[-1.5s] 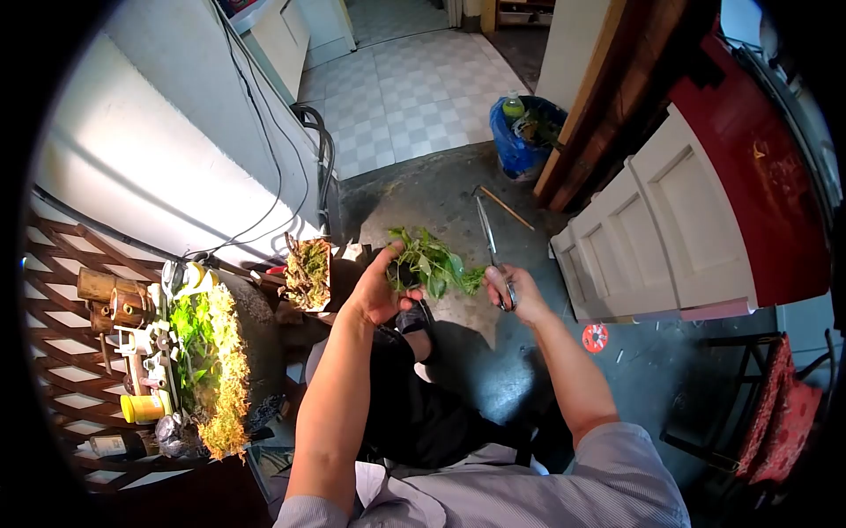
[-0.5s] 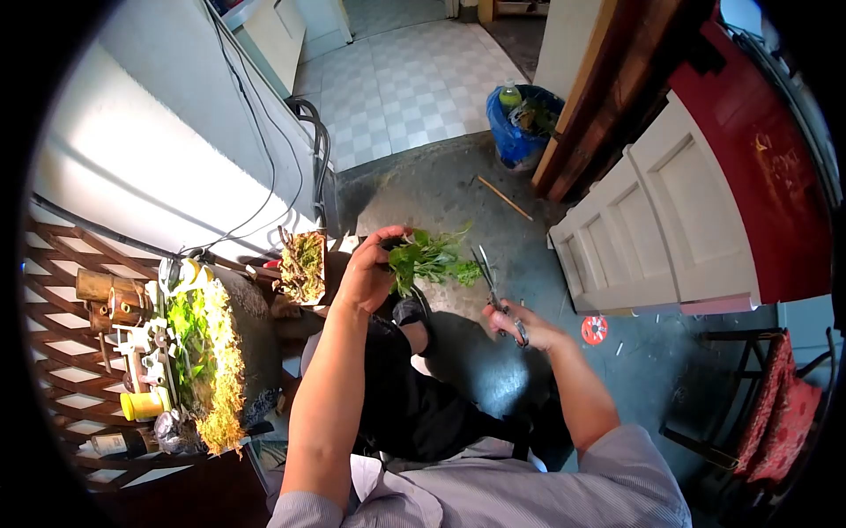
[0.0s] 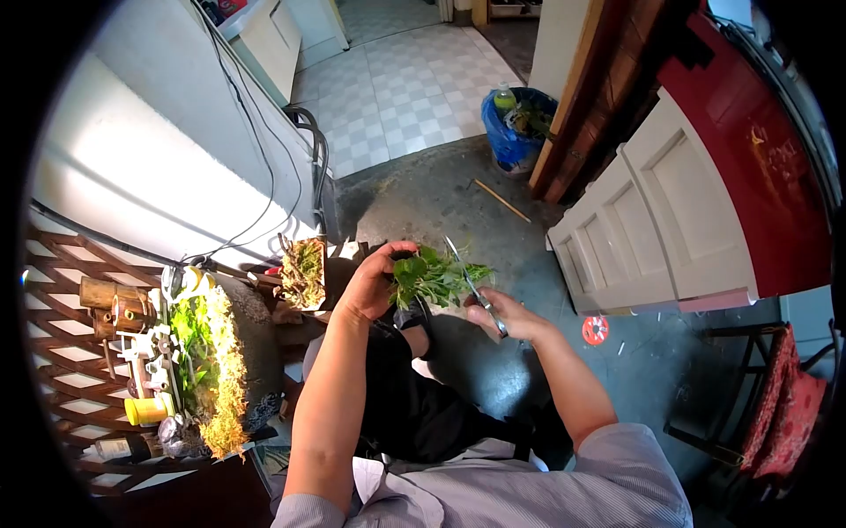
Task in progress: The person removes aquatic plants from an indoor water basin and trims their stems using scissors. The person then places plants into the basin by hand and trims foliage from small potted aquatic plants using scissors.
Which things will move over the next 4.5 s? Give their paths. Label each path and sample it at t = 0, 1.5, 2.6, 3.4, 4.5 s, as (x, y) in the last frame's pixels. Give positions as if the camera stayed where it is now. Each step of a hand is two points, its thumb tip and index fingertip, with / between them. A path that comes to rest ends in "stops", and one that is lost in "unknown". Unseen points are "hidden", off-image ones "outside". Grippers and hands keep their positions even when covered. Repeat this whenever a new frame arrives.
small potted aquatic plant: (426, 276) (409, 236) (326, 238) (290, 409) (303, 392)
long metal scissors: (477, 292) (469, 238) (482, 233) hidden hidden
left hand: (394, 267)/(414, 247) (404, 267)/(410, 234) (346, 265)/(344, 240) (304, 436)/(304, 406) (320, 406)/(309, 390)
right hand: (466, 313)/(466, 302) (429, 267)/(444, 255) (468, 266)/(485, 266) (493, 332)/(494, 336) (306, 397)/(313, 392)

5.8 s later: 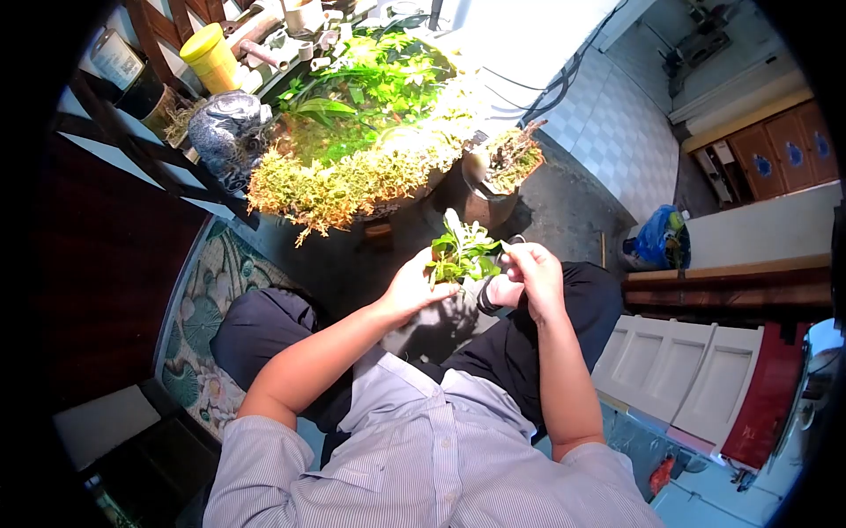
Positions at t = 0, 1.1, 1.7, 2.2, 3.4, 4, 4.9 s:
small potted aquatic plant: (461, 255) (466, 269) (471, 266) (466, 248) (461, 274) (466, 266) (462, 259)
left hand: (460, 288)/(456, 252) (447, 283)/(455, 266) (446, 281)/(447, 248) (456, 276)/(456, 242) (440, 291)/(469, 265) (438, 262)/(466, 284) (456, 284)/(465, 273)
right hand: (513, 248)/(508, 253) (475, 274)/(472, 262) (510, 263)/(509, 258) (647, 237)/(653, 250) (522, 264)/(517, 225) (520, 258)/(517, 260) (488, 277)/(492, 265)

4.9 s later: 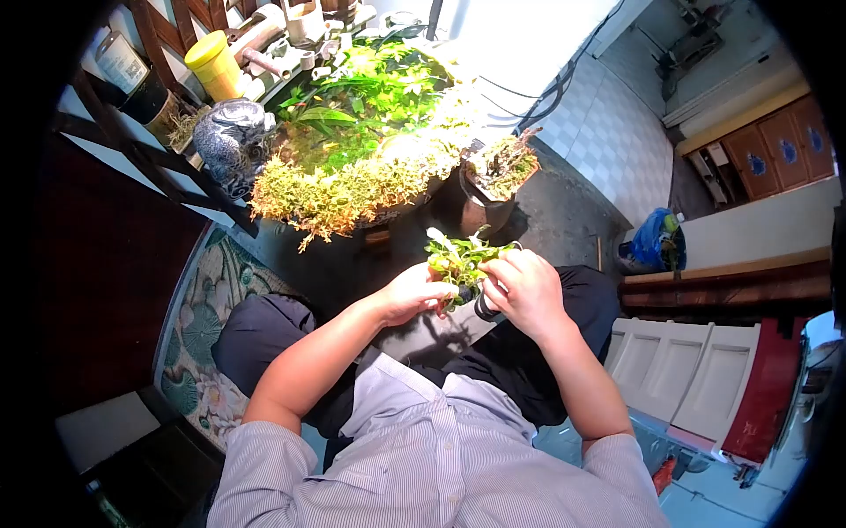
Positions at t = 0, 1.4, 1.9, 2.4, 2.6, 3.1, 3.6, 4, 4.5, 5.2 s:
small potted aquatic plant: (461, 264) (464, 266) (460, 269) (456, 255) (455, 261) (447, 257) (443, 257) (443, 255) (430, 251) (446, 254)
left hand: (455, 289)/(464, 277) (456, 296)/(460, 257) (452, 299)/(453, 264) (438, 264)/(454, 269) (437, 265)/(458, 273) (435, 253)/(466, 270) (432, 252)/(463, 258) (428, 249)/(463, 261) (426, 250)/(456, 253) (421, 252)/(461, 274)
right hand: (487, 281)/(491, 269) (589, 228)/(593, 226) (478, 268)/(487, 265) (502, 256)/(505, 259) (484, 275)/(486, 270) (475, 284)/(481, 279) (453, 320)/(454, 310) (462, 290)/(475, 286) (447, 307)/(456, 307) (632, 258)/(636, 262)

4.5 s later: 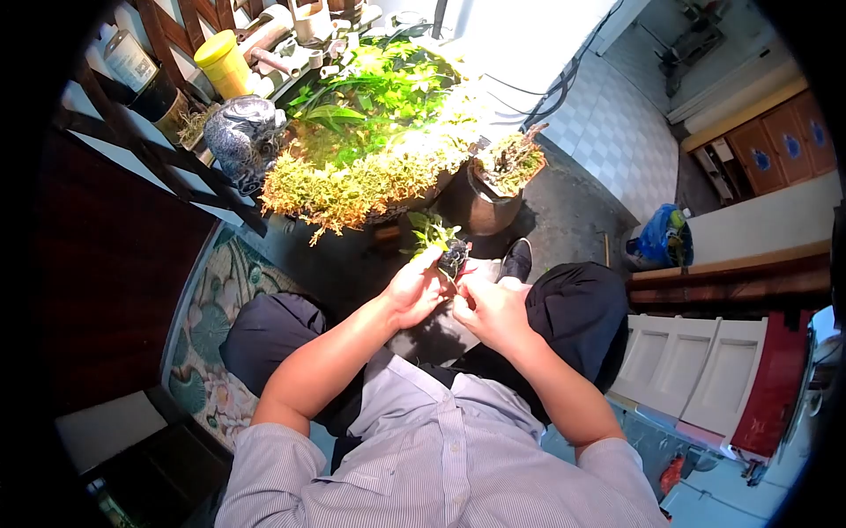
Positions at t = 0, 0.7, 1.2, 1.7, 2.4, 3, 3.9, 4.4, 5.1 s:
small potted aquatic plant: (440, 246) (455, 247) (457, 250) (451, 247) (461, 261) (464, 270) (456, 259) (456, 254) (451, 247)
left hand: (436, 244)/(465, 248) (431, 245)/(471, 267) (432, 254)/(468, 270) (424, 258)/(464, 272) (453, 292)/(469, 278) (459, 302)/(473, 279) (461, 295)/(469, 262) (459, 279)/(471, 262) (459, 276)/(462, 249)
right hand: (457, 300)/(466, 300) (639, 250)/(643, 254) (477, 292)/(486, 270) (592, 242)/(593, 230) (485, 271)/(483, 250) (496, 263)/(499, 263) (641, 231)/(643, 231) (474, 272)/(475, 255) (504, 272)/(504, 262)

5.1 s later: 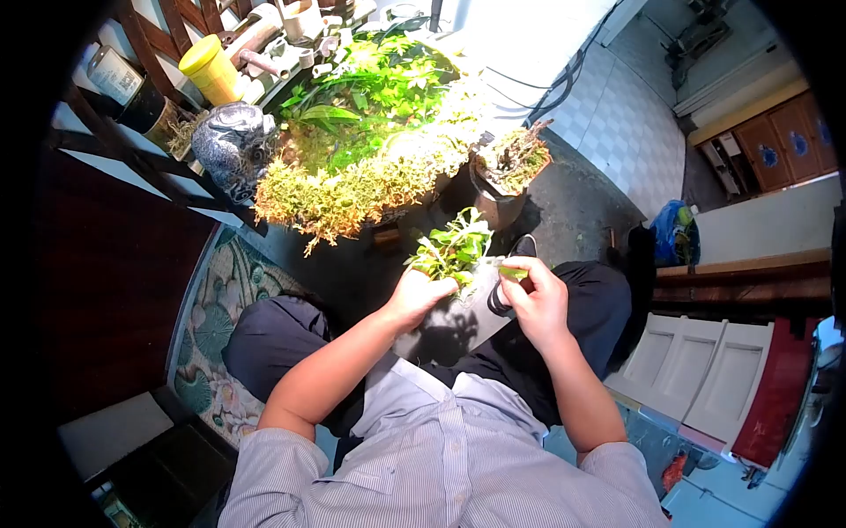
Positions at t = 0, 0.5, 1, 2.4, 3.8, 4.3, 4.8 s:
small potted aquatic plant: (451, 252) (463, 250) (465, 248) (482, 279) (466, 267) (474, 266) (472, 277)
left hand: (459, 282)/(462, 253) (466, 290)/(470, 255) (470, 290)/(465, 261) (456, 290)/(470, 267) (466, 295)/(464, 261) stops
right hand: (506, 279)/(506, 268) (643, 240)/(647, 221) (491, 278)/(494, 267) (527, 245)/(521, 227) (564, 211)/(557, 217) (647, 229)/(655, 226) (503, 246)/(516, 249)

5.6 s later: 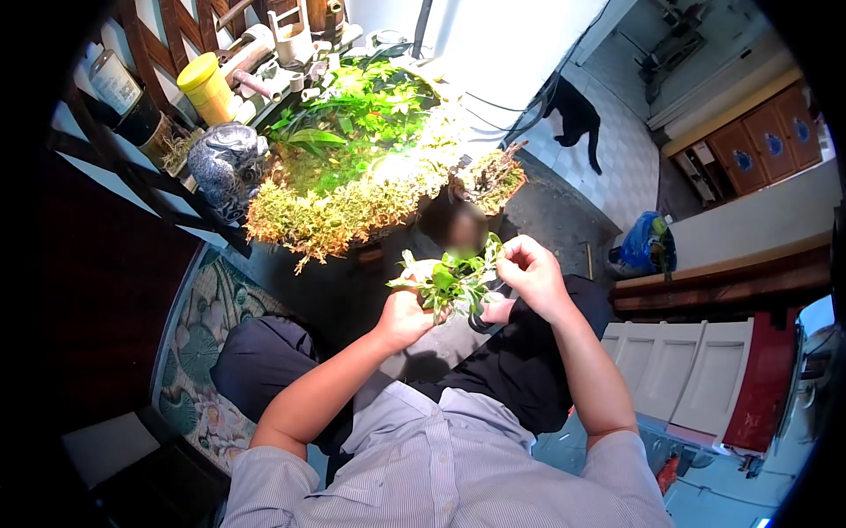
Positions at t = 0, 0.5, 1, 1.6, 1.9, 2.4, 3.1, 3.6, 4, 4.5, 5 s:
small potted aquatic plant: (456, 281) (444, 288) (441, 284) (447, 283) (439, 285) (407, 319) (466, 295) (471, 284) (466, 288) (469, 294) (461, 295)
left hand: (449, 312)/(449, 277) (445, 312)/(444, 273) (448, 311)/(447, 284) (447, 310)/(443, 280) (438, 307)/(437, 288) (398, 308)/(410, 324) (476, 333)/(480, 293) (478, 319)/(474, 283) (469, 320)/(465, 285) (460, 320)/(455, 287) (457, 326)/(451, 292)
right hand: (496, 265)/(502, 260) (485, 277)/(486, 266) (541, 223)/(537, 220) (637, 238)/(640, 247) (648, 260)/(648, 263) (604, 280)/(602, 272) (511, 319)/(508, 297) (510, 310)/(511, 305) (497, 308)/(503, 294) (524, 289)/(526, 285) (492, 299)/(493, 289)

